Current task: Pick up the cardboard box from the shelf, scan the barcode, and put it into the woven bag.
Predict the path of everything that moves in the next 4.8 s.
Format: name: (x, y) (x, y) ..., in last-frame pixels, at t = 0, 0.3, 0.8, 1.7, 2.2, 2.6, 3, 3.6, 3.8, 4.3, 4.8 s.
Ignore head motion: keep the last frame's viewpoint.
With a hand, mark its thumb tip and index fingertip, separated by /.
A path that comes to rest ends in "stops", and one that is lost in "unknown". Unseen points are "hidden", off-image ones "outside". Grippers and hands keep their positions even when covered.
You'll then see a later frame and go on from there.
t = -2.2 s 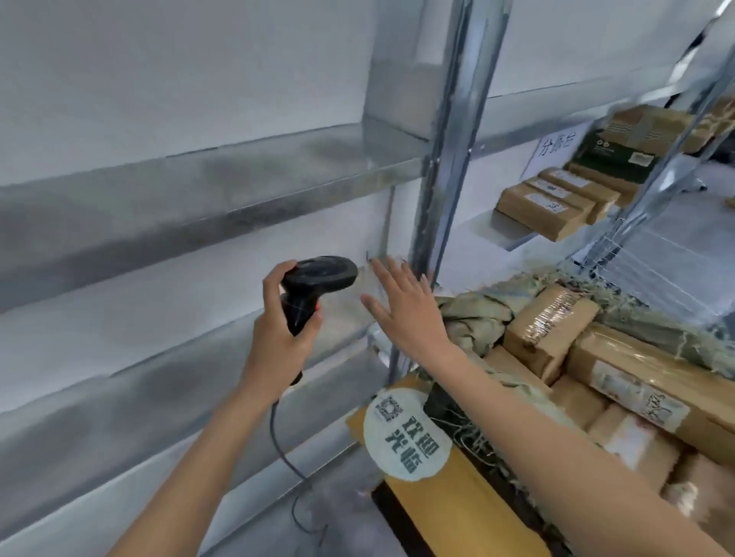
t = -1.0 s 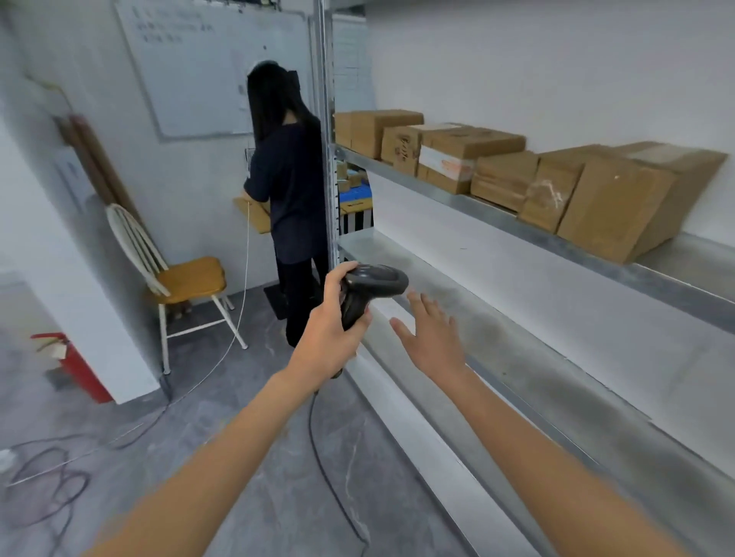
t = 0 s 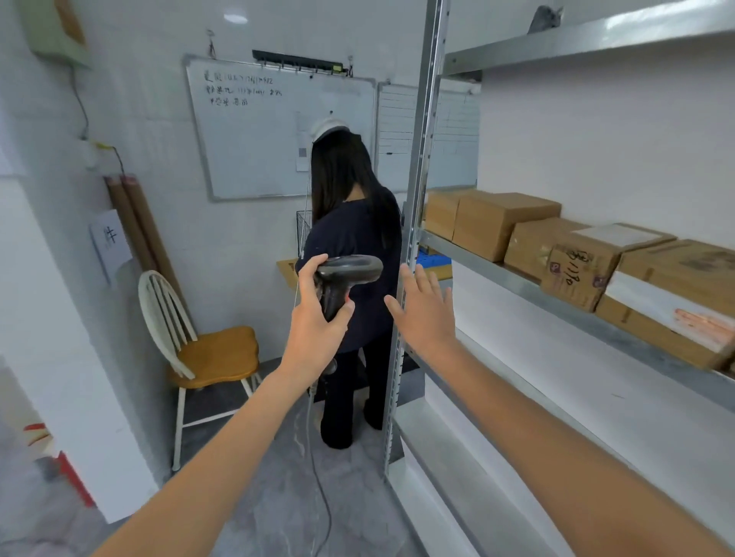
black handheld barcode scanner: (341, 283) (325, 250) (327, 216) (381, 194) (380, 190) (371, 186) (361, 189) (359, 198) (359, 219) (360, 263) (356, 268)
small cardboard box with white shipping label: (442, 214) (442, 214) (442, 214) (448, 200) (440, 202) (425, 201) (426, 204) (415, 217) (400, 235) (370, 281) (371, 293)
left hand: (348, 302)/(327, 256) (332, 267)/(312, 230) (332, 230)/(319, 197) (386, 206)/(375, 182) (383, 204)/(374, 179) (374, 199)/(366, 176) (365, 202)/(357, 177) (360, 211)/(356, 187) (361, 230)/(358, 207) (358, 269)/(363, 254) (355, 278)/(359, 258)
right hand: (389, 293)/(407, 261) (380, 262)/(397, 237) (387, 221)/(408, 202) (429, 202)/(450, 196) (422, 203)/(445, 202) (414, 190)/(434, 201) (409, 199)/(442, 193) (397, 220)/(428, 202) (378, 238)/(411, 226) (359, 275)/(389, 278) (352, 281)/(389, 289)

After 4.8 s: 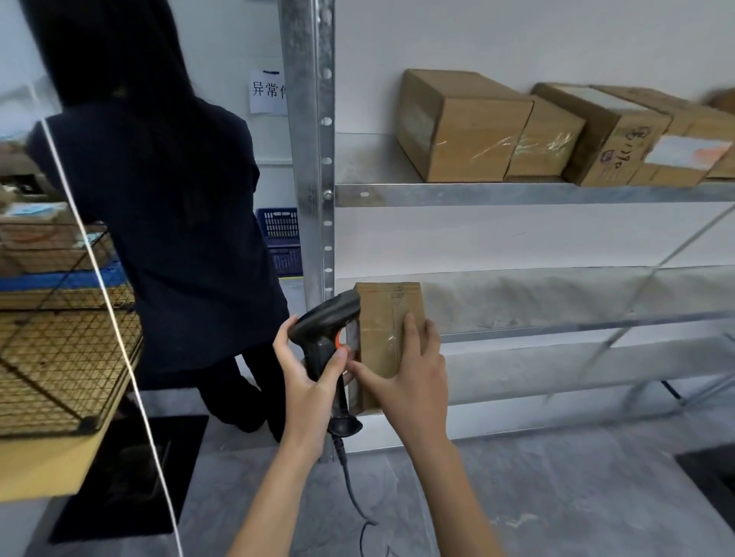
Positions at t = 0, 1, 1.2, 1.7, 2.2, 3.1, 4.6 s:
black handheld barcode scanner: (323, 333) (319, 341) (323, 342) (318, 343) (332, 338) outside outside
small cardboard box with white shipping label: (388, 342) (404, 348) (407, 348) (406, 349) (427, 360) outside outside
left hand: (343, 348)/(302, 313) (333, 367)/(301, 316) (337, 368)/(307, 319) (331, 369)/(300, 321) (341, 364)/(317, 315) (733, 431)/outside outside
right hand: (348, 358)/(407, 311) (413, 368)/(446, 321) (415, 368)/(448, 320) (411, 369)/(443, 320) (433, 380)/(467, 337) outside outside

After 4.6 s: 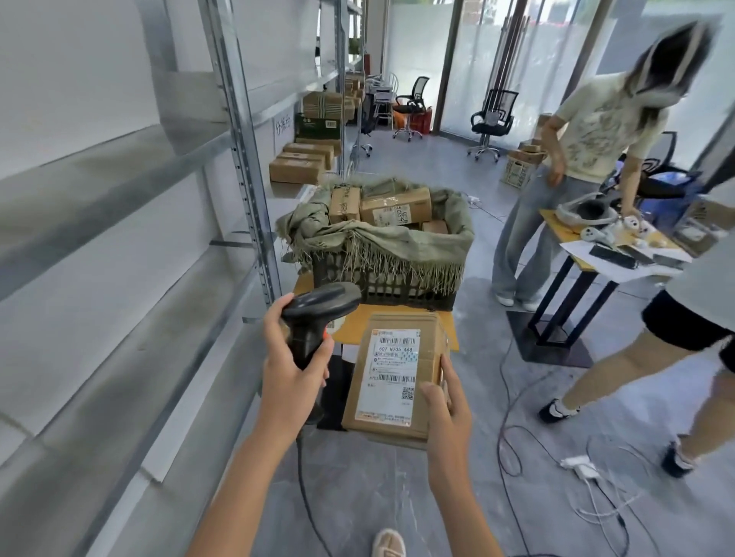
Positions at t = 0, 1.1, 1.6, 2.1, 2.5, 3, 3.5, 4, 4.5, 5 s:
black handheld barcode scanner: (315, 317) (334, 179) (332, 173) (328, 176) (331, 172) (334, 174) (331, 174) (325, 195) (289, 239) (225, 476)
small cardboard box with white shipping label: (396, 377) (412, 211) (393, 195) (385, 196) (379, 219) (382, 221) (384, 221) (384, 221) (384, 221) hidden
left hand: (327, 337)/(299, 296) (339, 193)/(324, 167) (337, 186)/(325, 162) (334, 188)/(322, 166) (336, 186)/(326, 161) (339, 188)/(329, 164) (336, 186)/(325, 162) (333, 207)/(317, 183) (294, 253)/(279, 222) (240, 481)/(210, 476)
right hand: (422, 387)/(440, 353) (425, 196)/(435, 188) (387, 178)/(403, 169) (386, 199)/(379, 184) (385, 219)/(370, 208) (380, 222)/(368, 206) (364, 196)/(360, 182) (349, 200)/(339, 185) (292, 263)/(265, 249) (221, 443)/(153, 435)

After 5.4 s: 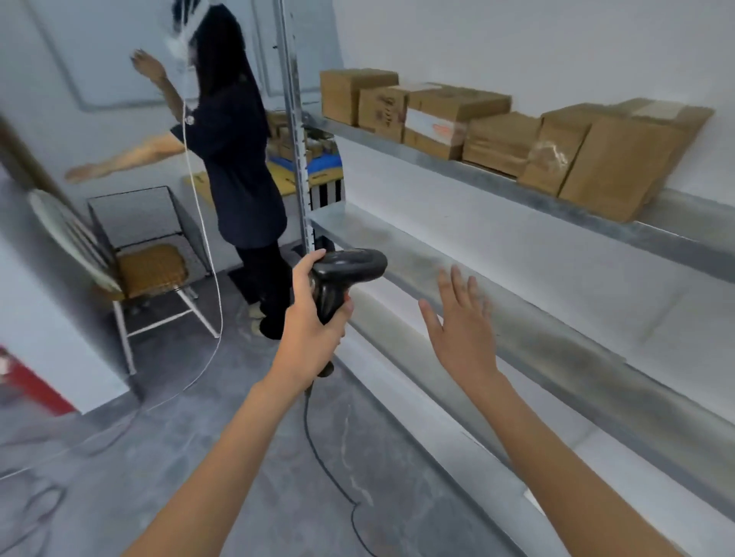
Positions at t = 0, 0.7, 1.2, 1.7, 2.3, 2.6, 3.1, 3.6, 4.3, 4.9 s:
black handheld barcode scanner: (341, 279) (221, 194) (241, 147) (253, 124) (260, 103) (264, 91) (258, 89) (259, 103) (246, 134) (243, 131)
larger taped cardboard box with blue-logo label: (354, 94) (354, 94) (354, 94) (354, 94) (354, 94) (354, 94) (352, 95) (333, 96) (266, 140) (274, 167)
left hand: (347, 299)/(325, 250) (229, 213)/(201, 173) (249, 163)/(229, 126) (259, 139)/(242, 107) (265, 117)/(252, 88) (270, 105)/(256, 78) (265, 105)/(249, 75) (265, 118)/(251, 90) (249, 144)/(242, 125) (245, 140)/(242, 122)
right hand: (424, 299)/(443, 265) (289, 194)/(300, 168) (297, 161)/(308, 141) (299, 143)/(313, 125) (288, 104)/(304, 87) (310, 69)/(335, 49) (331, 73)/(366, 73) (312, 73)/(343, 75) (250, 124)/(285, 120) (259, 158)/(291, 151)

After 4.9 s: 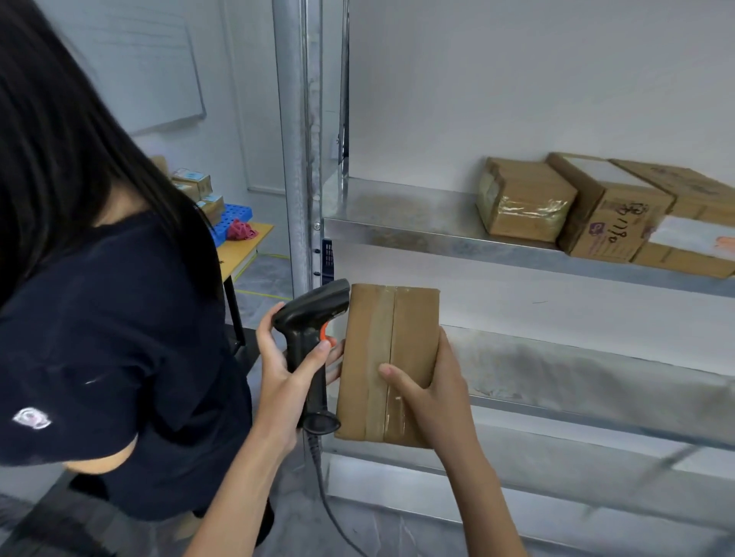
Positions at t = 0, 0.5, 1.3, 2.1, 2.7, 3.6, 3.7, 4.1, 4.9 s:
black handheld barcode scanner: (308, 324) (322, 324) (287, 349) (300, 346) (320, 351) (352, 344) (367, 343) (411, 356) outside
larger taped cardboard box with blue-logo label: (388, 363) (397, 363) (376, 370) (402, 359) (414, 358) (438, 349) (448, 349) (481, 361) outside
left hand: (328, 344)/(290, 301) (337, 349)/(300, 302) (313, 365)/(265, 330) (312, 373)/(278, 325) (331, 381)/(299, 327) (363, 372)/(335, 320) (377, 374)/(352, 321) (421, 384)/(400, 334) outside
right hand: (377, 369)/(425, 323) (344, 371)/(450, 320) (386, 381)/(425, 325) (407, 368)/(455, 312) (412, 369)/(462, 313) (438, 360)/(486, 304) (449, 359)/(495, 303) (487, 370)/(530, 316) outside

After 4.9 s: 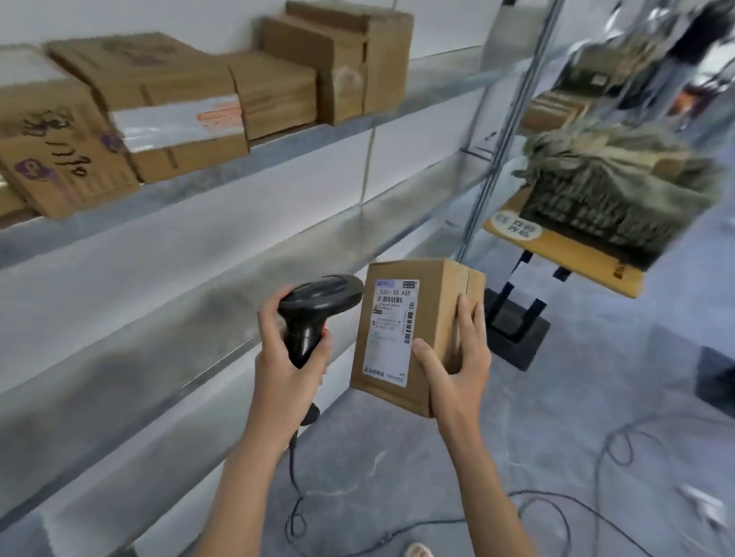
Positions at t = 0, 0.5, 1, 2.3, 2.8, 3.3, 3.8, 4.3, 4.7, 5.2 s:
black handheld barcode scanner: (314, 312) (496, 263) (557, 209) (615, 125) (635, 106) (644, 115) (646, 122) (646, 121) (628, 110) (565, 114)
larger taped cardboard box with blue-logo label: (417, 335) (573, 318) (616, 268) (668, 160) (721, 144) (693, 184) (696, 190) stops
left hand: (327, 333)/(298, 290) (497, 285)/(491, 242) (555, 227)/(556, 190) (610, 141)/(617, 110) (631, 121)/(636, 91) (642, 128)/(645, 104) (643, 133)/(646, 111) (644, 133)/(647, 110) (624, 125)/(631, 96) (563, 129)/(567, 101)
right hand: (415, 342)/(465, 293) (583, 317)/(639, 290) (626, 261)/(679, 242) (687, 143)/(723, 139) (724, 121)/outside (675, 157)/(703, 151) (678, 167)/(707, 159) (681, 154)/(711, 153) (659, 134)/(677, 122) (572, 142)/(569, 129)

